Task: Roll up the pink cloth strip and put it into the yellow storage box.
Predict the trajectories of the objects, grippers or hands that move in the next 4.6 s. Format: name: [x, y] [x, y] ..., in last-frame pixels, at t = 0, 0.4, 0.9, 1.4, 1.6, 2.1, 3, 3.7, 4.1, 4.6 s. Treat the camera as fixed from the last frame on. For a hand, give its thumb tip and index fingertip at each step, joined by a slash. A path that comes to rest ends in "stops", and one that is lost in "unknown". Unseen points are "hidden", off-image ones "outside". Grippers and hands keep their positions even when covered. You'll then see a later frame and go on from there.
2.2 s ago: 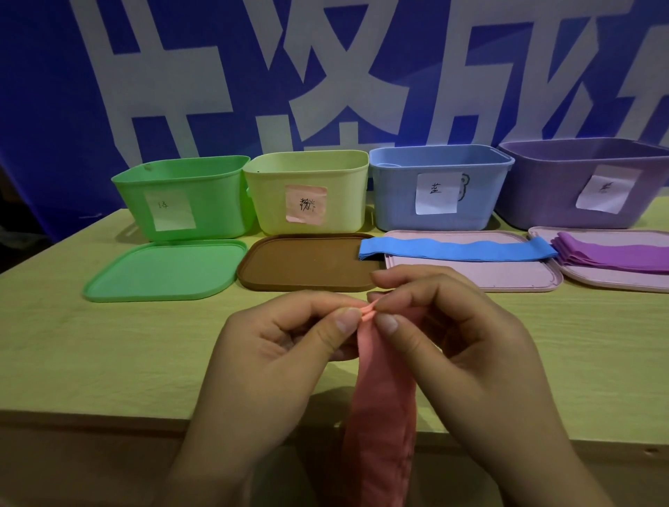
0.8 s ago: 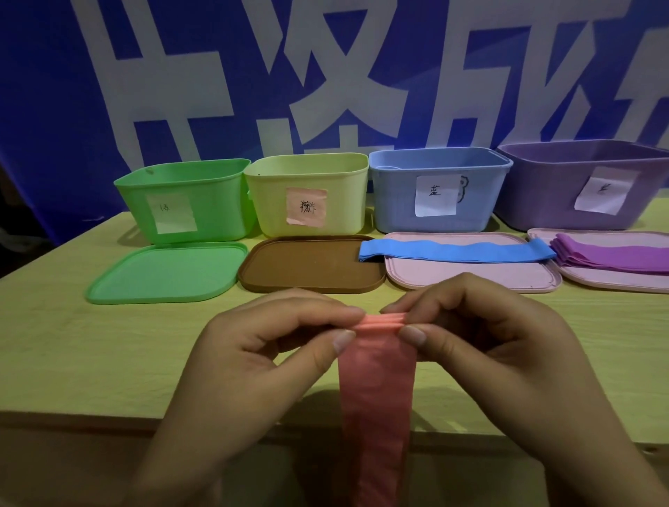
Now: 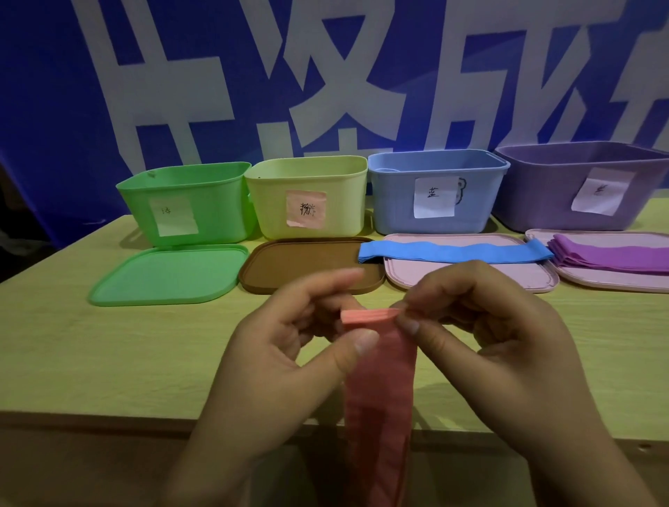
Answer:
left hand: [378, 340]/[374, 267] [375, 337]/[376, 314] [378, 334]/[390, 304] [375, 328]/[394, 308] [372, 319]/[407, 311] [346, 320]/[397, 328] [388, 321]/[400, 337] [399, 319]/[404, 315] [376, 310]/[397, 319] [389, 311]/[408, 325]
right hand: [405, 323]/[404, 306] [385, 343]/[363, 305] [399, 325]/[378, 302] [421, 327]/[380, 302] [419, 321]/[378, 302] [408, 317]/[368, 307] [395, 313]/[374, 306] [390, 310]/[389, 307] [390, 310]/[387, 309] [397, 330]/[389, 333]

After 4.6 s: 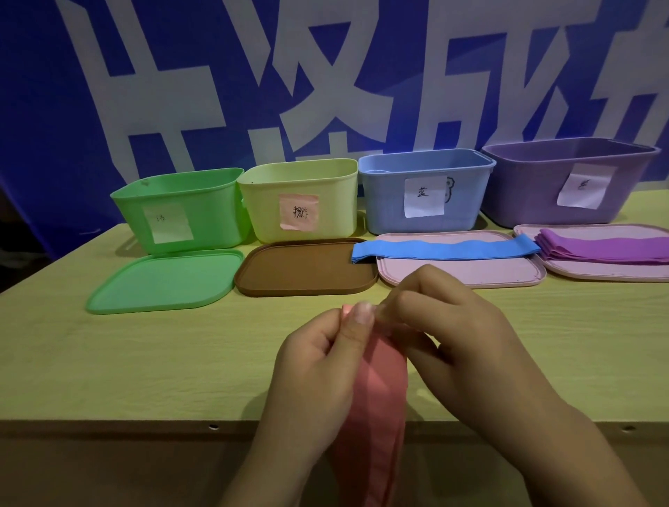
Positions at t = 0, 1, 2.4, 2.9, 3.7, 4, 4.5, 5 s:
pink cloth strip: [378, 395] [380, 369] [386, 386] [375, 379] [380, 372] [382, 382] [381, 378] [376, 369]
left hand: [375, 306]/[396, 320] [390, 316]/[410, 306] [399, 319]/[407, 295] [404, 342]/[402, 301] [392, 315]/[397, 322] [391, 290]/[404, 311] [393, 317]/[404, 294] [401, 320]/[403, 306]
right hand: [385, 324]/[378, 327] [393, 277]/[374, 259] [381, 307]/[358, 286] [384, 302]/[365, 281] [383, 285]/[375, 267] [380, 302]/[364, 278] [393, 293]/[364, 285] [396, 278]/[371, 269]

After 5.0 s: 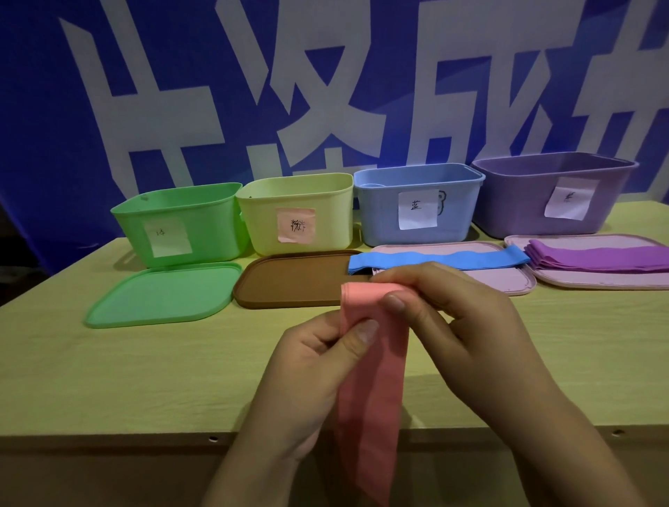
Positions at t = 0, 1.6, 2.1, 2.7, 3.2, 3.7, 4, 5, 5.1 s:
pink cloth strip: [373, 376] [386, 376] [391, 384] [397, 365] [397, 355] [391, 369] [383, 364] [384, 379] [382, 379]
left hand: [395, 329]/[398, 316] [369, 321]/[390, 301] unknown
right hand: [390, 289]/[366, 280] [391, 307]/[366, 280] [392, 299]/[356, 267] [408, 289]/[387, 268] [416, 272]/[400, 245] [396, 289]/[389, 257] [397, 302]/[388, 266] [389, 306]/[378, 286] [391, 298]/[382, 280]

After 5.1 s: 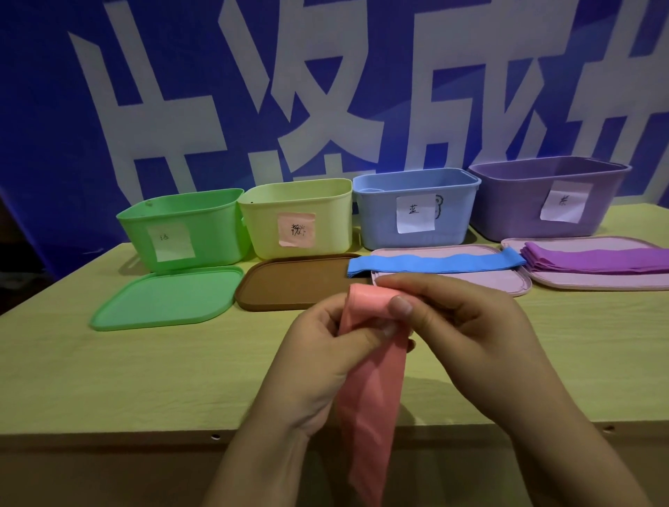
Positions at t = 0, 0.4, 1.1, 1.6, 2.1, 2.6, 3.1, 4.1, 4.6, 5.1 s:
pink cloth strip: [375, 374] [380, 361] [376, 371] [379, 351] [404, 317] [404, 303] [398, 304] [398, 323] [395, 317] [381, 306]
left hand: [405, 334]/[405, 304] [394, 325]/[398, 299] [371, 311]/[387, 306] [374, 327]/[368, 304] [366, 324]/[384, 310] [388, 325]/[383, 306] [396, 298]/[394, 299] [403, 313]/[378, 312] [385, 308]/[372, 296] [371, 277]/[364, 309]
right hand: [384, 297]/[375, 279] [393, 291]/[375, 262] [368, 312]/[357, 278] [388, 273]/[374, 255] [416, 250]/[404, 220] [416, 254]/[397, 217] [397, 258]/[384, 224] [412, 252]/[399, 229] [400, 265]/[394, 233] [407, 263]/[397, 232]

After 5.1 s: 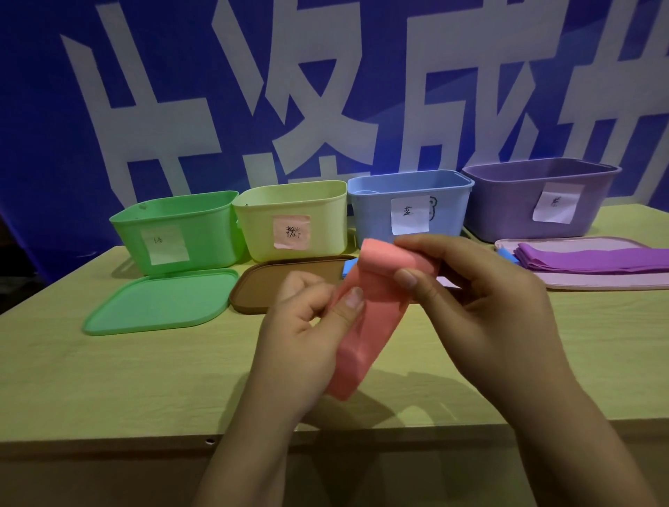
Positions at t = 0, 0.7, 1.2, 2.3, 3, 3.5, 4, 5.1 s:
pink cloth strip: [374, 308] [386, 311] [379, 347] [376, 353] [382, 357] [389, 352] [384, 343] [376, 344]
left hand: [364, 280]/[358, 311] [387, 303]/[361, 306] [376, 326]/[397, 310] [376, 321]/[396, 310] [385, 325]/[390, 297] [404, 341]/[400, 322] [392, 341]/[403, 304] [367, 334]/[401, 325]
right hand: [400, 265]/[390, 235] [425, 259]/[398, 244] [385, 279]/[380, 254] [389, 287]/[380, 257] [394, 302]/[374, 267] [397, 297]/[373, 273] [417, 288]/[379, 266] [379, 301]/[362, 264]

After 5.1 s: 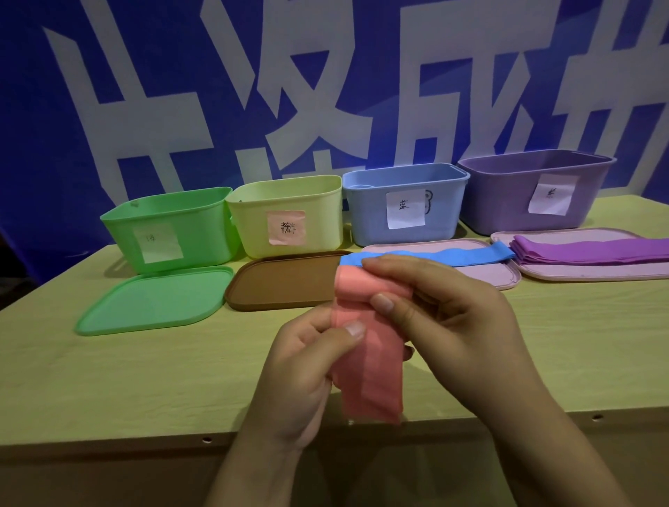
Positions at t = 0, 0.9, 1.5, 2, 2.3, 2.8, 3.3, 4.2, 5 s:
pink cloth strip: [372, 340] [382, 341] [374, 348] [368, 344] [373, 345] [377, 313] [364, 323] [366, 308] [349, 304]
left hand: [363, 330]/[397, 320] [399, 329]/[394, 307] [390, 332]/[396, 313] [376, 319]/[379, 303] [370, 335]/[381, 312] [390, 316]/[396, 298] [359, 318]/[391, 305] [376, 332]/[374, 307] [328, 293]/[365, 308]
right hand: [375, 296]/[357, 259] [382, 301]/[361, 274] [386, 315]/[368, 274] [366, 322]/[351, 288] [379, 314]/[354, 290] [385, 297]/[371, 262] [371, 302]/[356, 263] [382, 298]/[363, 274] [347, 309]/[344, 272]

